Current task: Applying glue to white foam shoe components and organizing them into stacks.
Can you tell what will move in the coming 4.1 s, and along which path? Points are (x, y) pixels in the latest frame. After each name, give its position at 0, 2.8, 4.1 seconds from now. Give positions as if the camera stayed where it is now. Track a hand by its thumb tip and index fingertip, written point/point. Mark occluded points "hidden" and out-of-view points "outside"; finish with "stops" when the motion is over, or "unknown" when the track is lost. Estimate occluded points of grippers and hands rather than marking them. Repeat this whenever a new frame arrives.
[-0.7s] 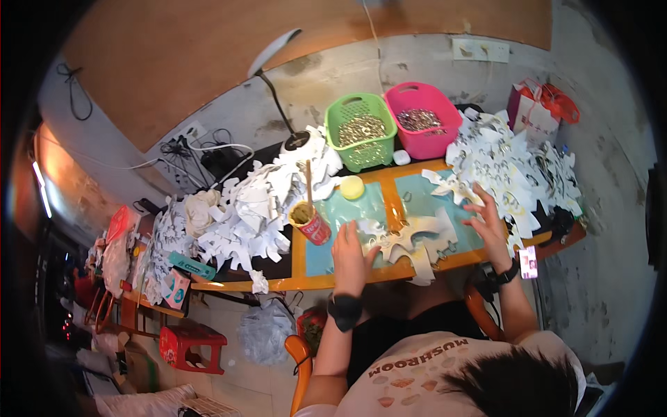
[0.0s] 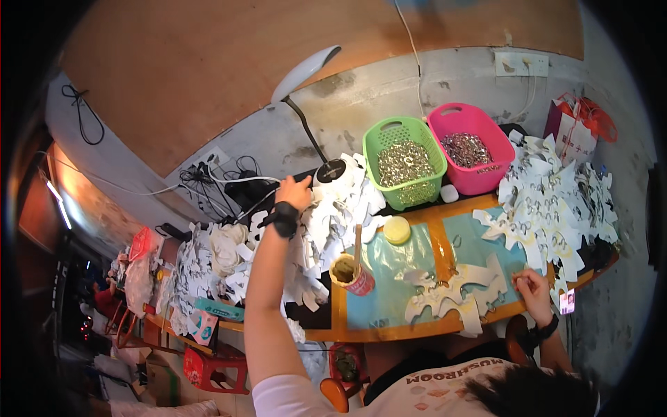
small white case: (449, 193) (435, 192) (415, 170)
left hand: (307, 190)/(309, 178) outside (400, 315)/(402, 309)
right hand: (517, 281)/(515, 278) (436, 206)/(438, 194) (439, 120)/(440, 134)

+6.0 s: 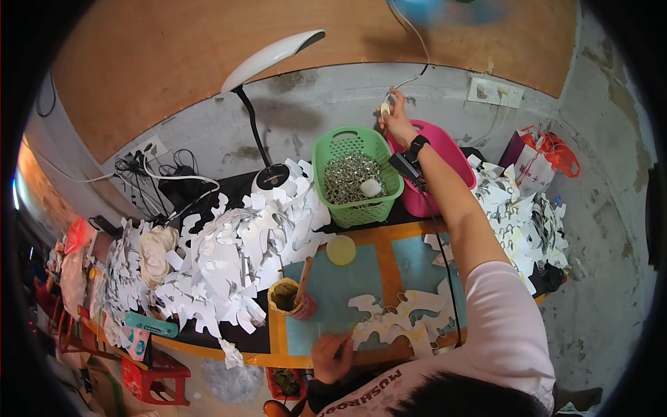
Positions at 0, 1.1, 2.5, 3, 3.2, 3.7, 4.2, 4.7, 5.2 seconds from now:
white inline fan switch: (385, 108) (379, 127) stops
white foam shoe piece with rings: (394, 328) (394, 328) (444, 344) (439, 352) (432, 356) (429, 360) (416, 380) (396, 361) (391, 384)
left hand: (348, 342)/(349, 336) (329, 336)/(330, 330) (438, 342)/(434, 346) (423, 352)/(423, 355) (425, 358)/(427, 355) (424, 354)/(422, 352) (417, 375)/(402, 367) (382, 354)/(387, 363) (380, 377)/(384, 379)
right hand: (381, 109)/(389, 90) (482, 234)/(479, 229) (453, 343)/(453, 341) (448, 362)/(437, 347) (441, 356)/(432, 347) (438, 345)/(425, 319) (415, 354)/(418, 357) (417, 344)/(405, 334) (393, 368)/(396, 366)

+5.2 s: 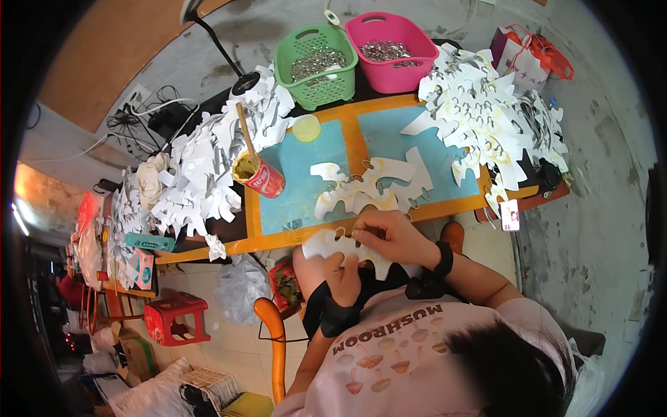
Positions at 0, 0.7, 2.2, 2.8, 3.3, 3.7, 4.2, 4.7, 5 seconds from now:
white foam shoe piece with rings: (347, 248) (365, 143) (350, 160) stops
white foam shoe piece with rings: hidden (371, 197) (336, 210) (328, 207) (319, 211) (321, 231) (330, 224) (344, 212) (442, 137)
left hand: (348, 250)/(353, 253) (309, 147)/(325, 148) (301, 219)/(297, 219) (295, 221)/(294, 220) (297, 222)/(292, 220) (382, 229)/(363, 217) (408, 240)/(378, 217) (382, 246)/(371, 242) (333, 224)/(321, 213)
right hand: (357, 236)/(362, 237) (417, 182)/(415, 178) (346, 196)/(343, 192) (342, 190)/(339, 187) (340, 178)/(325, 168) (360, 168)/(309, 196) (370, 166)/(316, 189) (381, 165)/(336, 176) (482, 115)/(425, 106)

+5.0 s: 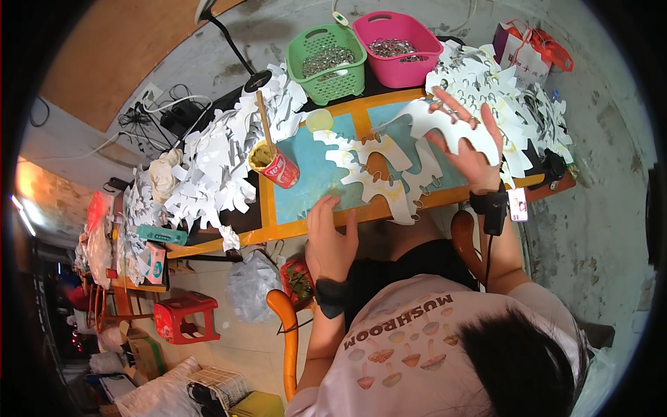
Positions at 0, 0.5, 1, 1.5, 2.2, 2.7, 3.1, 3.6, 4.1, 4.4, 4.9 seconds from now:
white foam shoe piece with rings: (368, 147) (368, 147) (368, 147) (368, 147) (368, 147) (368, 147) (368, 147) (368, 147) (368, 147) (368, 147) (348, 150)
white foam shoe piece with rings: (450, 125) (455, 130) (466, 113) hidden hidden hidden hidden hidden hidden hidden hidden
white foam shoe piece with rings: (425, 171) (425, 171) (425, 171) (419, 177) (410, 204) (386, 187) (382, 188) (375, 190) (375, 192) (385, 195) (360, 238)
left hand: (348, 212)/(336, 201) (335, 166)/(333, 159) (299, 199)/(304, 192) (385, 210)/(372, 193) (390, 220)/(388, 208) (347, 193)/(345, 190) (344, 193)/(341, 190) (336, 190)/(330, 187) (333, 202)/(325, 189) (356, 224)/(359, 214) (339, 235)/(334, 228)
right hand: (486, 103)/(434, 96) (484, 107)/(442, 94) (360, 143)/(349, 133) (431, 164)/(419, 145) (390, 133)/(383, 124) (386, 116)/(376, 118) (393, 43)/(385, 31) (360, 132)/(352, 129) (367, 124)/(366, 116) (403, 194)/(385, 180) (355, 142)/(341, 133)

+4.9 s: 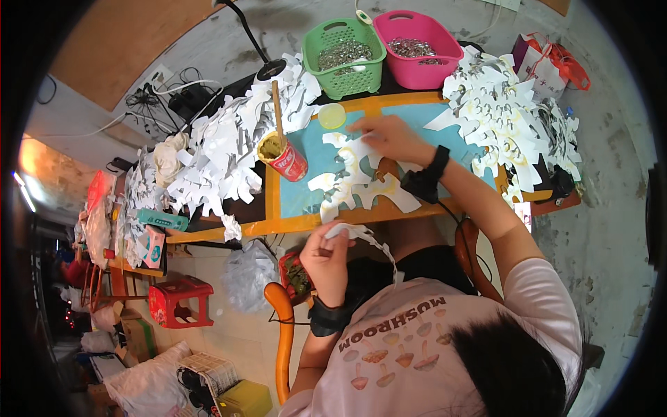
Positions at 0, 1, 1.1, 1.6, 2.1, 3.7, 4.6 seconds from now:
white foam shoe piece with rings: (365, 238) (361, 213) (362, 206) (376, 187) (378, 185) (348, 182) (370, 186)
left hand: (344, 233)/(340, 225) (299, 222)/(296, 210) (301, 215)/(297, 204) (319, 202)/(308, 189) (358, 207)/(356, 200) (384, 185)/(378, 165) (130, 206)/(120, 203)
right hand: (367, 139)/(353, 128) (405, 220)/(388, 184) (410, 212)/(395, 174) (460, 158)/(460, 144) (409, 172)/(404, 159) (386, 176)/(379, 155) (458, 168)/(453, 167)

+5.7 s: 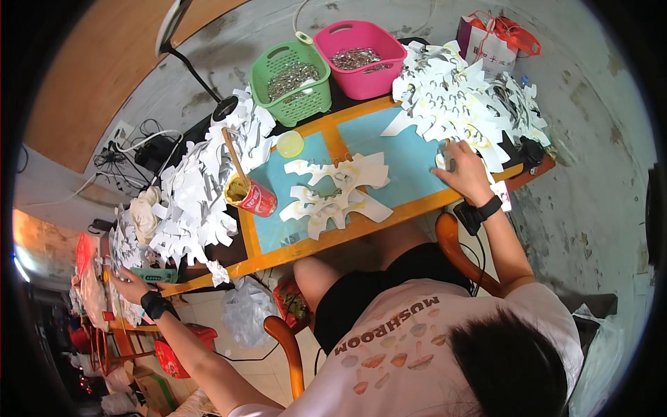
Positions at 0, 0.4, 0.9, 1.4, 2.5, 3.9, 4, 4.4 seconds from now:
white foam shoe piece with rings: (445, 155) (425, 145) (341, 197) (343, 205) (345, 199) (394, 196) (393, 196) (352, 196)
left hand: (119, 265)/(110, 268) (113, 270)/(102, 282) (336, 196)/(321, 177) (340, 199)/(333, 180) (303, 225)/(289, 213) (368, 206)/(354, 184) (372, 206)/(343, 179) (356, 216)/(309, 199)
right hand: (442, 159)/(446, 147) (421, 149)/(421, 146) (357, 198)/(348, 184) (353, 201)/(346, 191) (416, 156)/(416, 143) (419, 174)/(414, 152) (420, 177)/(412, 155) (380, 139)/(375, 131)

